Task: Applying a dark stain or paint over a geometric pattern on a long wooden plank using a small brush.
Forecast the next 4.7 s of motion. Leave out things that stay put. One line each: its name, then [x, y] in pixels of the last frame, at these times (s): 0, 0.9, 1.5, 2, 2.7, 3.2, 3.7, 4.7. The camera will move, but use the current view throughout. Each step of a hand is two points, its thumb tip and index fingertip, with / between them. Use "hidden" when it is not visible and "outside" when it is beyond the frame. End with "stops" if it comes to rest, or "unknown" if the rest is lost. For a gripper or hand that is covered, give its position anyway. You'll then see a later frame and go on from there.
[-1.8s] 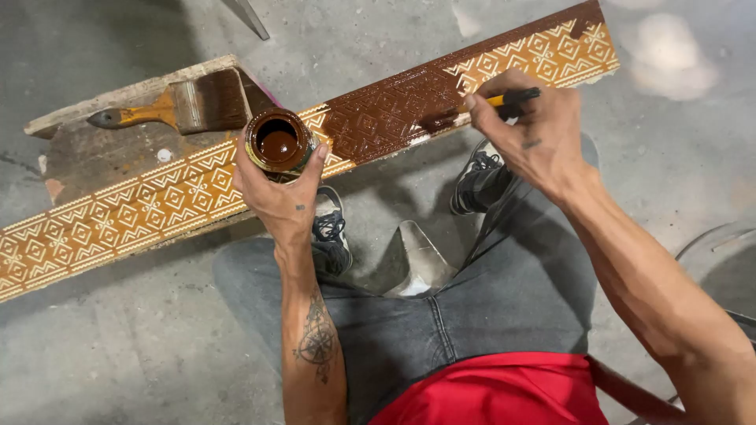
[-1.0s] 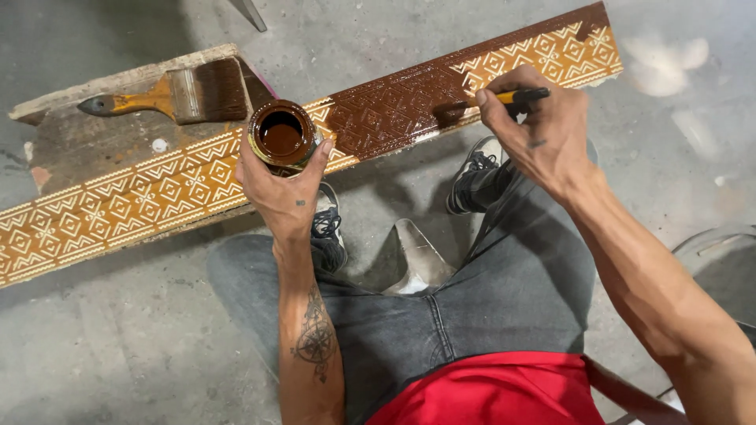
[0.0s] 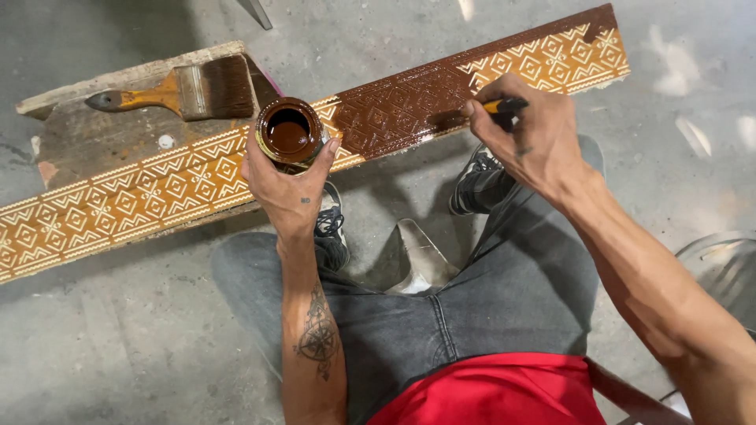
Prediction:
small paintbrush with yellow and black handle: [482, 110] [534, 104] [538, 89] [481, 118] [511, 103] [456, 113] [512, 98] hidden
right hand: [471, 108]/[482, 106] [527, 95]/[535, 98] [527, 82]/[536, 85] [469, 114]/[477, 112] [502, 93]/[512, 103] [445, 106]/[456, 114] [502, 84]/[512, 101] unknown

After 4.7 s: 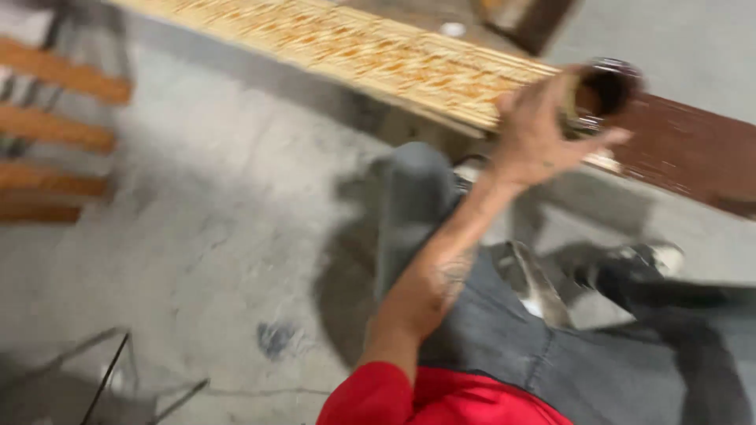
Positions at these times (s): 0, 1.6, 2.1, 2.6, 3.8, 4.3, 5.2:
small can of brown paint: [598, 99] [609, 115] [595, 113] [578, 110] [586, 117] [580, 120] [570, 115]
left hand: [621, 143]/[582, 62] [637, 136]/[604, 90] [586, 113]/[537, 85] [605, 147]/[565, 78] [618, 151]/[597, 86] [609, 155]/[577, 82] [603, 144]/[574, 91]

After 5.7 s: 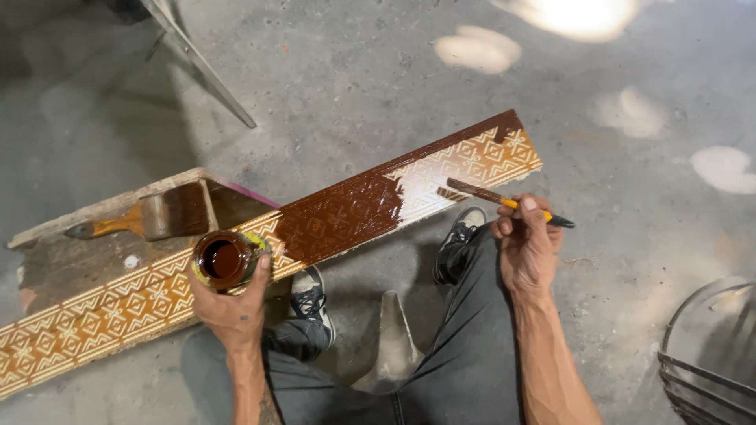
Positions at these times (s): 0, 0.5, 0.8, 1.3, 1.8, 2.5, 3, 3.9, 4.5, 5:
small paintbrush with yellow and black handle: [510, 203] [484, 204] [287, 242] [235, 232] [246, 239] [272, 227] [279, 225] [270, 231] [279, 225] [292, 216]
small can of brown paint: [227, 260] [228, 259] [244, 253] [249, 255] [246, 260] [250, 252] [252, 246] stops
left hand: [264, 256]/[213, 244] [274, 254]/[211, 245] [284, 258]/[220, 243] [281, 272]/[214, 244] [282, 281]/[204, 248] [295, 270]/[208, 240] [293, 268]/[211, 232] [159, 357]/[164, 345] [185, 318]/[182, 308] [206, 316]/[203, 312]
right hand: [531, 203]/[523, 202] [507, 205]/[501, 197] [276, 247]/[284, 225] [224, 252]/[234, 225] [237, 257]/[244, 235] [269, 238]/[273, 221] [277, 232]/[282, 218] [264, 238]/[274, 220] [272, 229]/[288, 211] [286, 215]/[301, 198]

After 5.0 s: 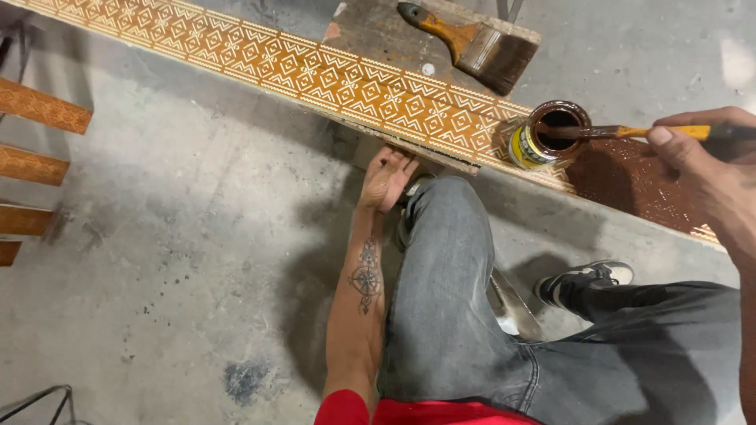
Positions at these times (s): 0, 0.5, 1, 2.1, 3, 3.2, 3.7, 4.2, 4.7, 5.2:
small paintbrush with yellow and black handle: [644, 133] [652, 118] [637, 120] outside outside outside outside outside outside outside
small can of brown paint: [546, 136] [546, 136] [546, 136] [525, 103] [525, 102] [527, 99] [525, 99] stops
left hand: [391, 150]/[392, 145] [394, 151]/[398, 152] [477, 176]/[445, 105] [539, 140]/[528, 88] [541, 136]/[528, 92] [544, 134]/[529, 92] [541, 133]/[527, 91] stops
right hand: [657, 128]/[667, 126] [657, 120]/[667, 112] [646, 119]/[642, 110] outside outside outside outside outside outside outside

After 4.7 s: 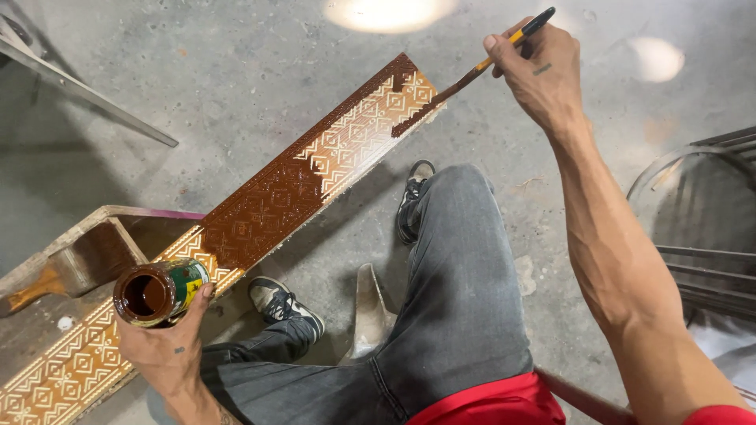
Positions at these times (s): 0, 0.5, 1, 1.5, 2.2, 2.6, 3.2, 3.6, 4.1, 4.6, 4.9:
small paintbrush with yellow and black handle: [491, 57] [494, 58] [492, 59] [484, 68] [455, 84] [477, 71] [410, 123] [438, 97] [449, 81] [511, 49] [500, 56]
right hand: [490, 39]/[497, 48] [494, 37]/[498, 49] [486, 44]/[496, 53] [479, 48]/[486, 59] [443, 75]/[456, 83] [469, 59]/[482, 65] [397, 122]/[415, 124] [424, 95]/[438, 100] [442, 72]/[455, 82] [508, 33]/[514, 41] [491, 41]/[501, 49]

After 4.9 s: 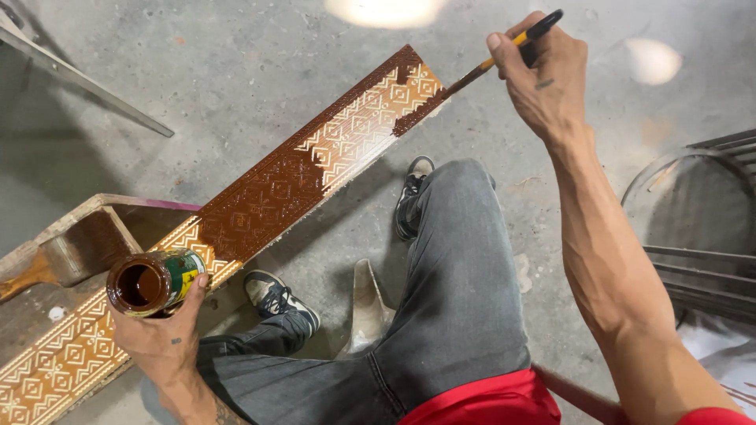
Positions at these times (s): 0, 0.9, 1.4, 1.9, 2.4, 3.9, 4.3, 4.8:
small paintbrush with yellow and black handle: [501, 54] [514, 50] [376, 106] [151, 277] [177, 265] [422, 118] [375, 147] [359, 157]
small can of brown paint: [154, 282] [151, 287] [152, 283] [189, 277] [184, 282] [166, 277] stops
left hand: [204, 278]/[149, 276] [201, 280]/[144, 280] [201, 277]/[139, 270] [225, 279]/[151, 273] [220, 286]/[152, 277] [215, 271]/[158, 268] stops
right hand: [492, 39]/[502, 48] [510, 32]/[517, 43] [362, 106]/[369, 96] [143, 290]/[145, 260] [180, 285]/[178, 260] [421, 100]/[423, 109] [362, 138]/[376, 140] [345, 150]/[359, 153]

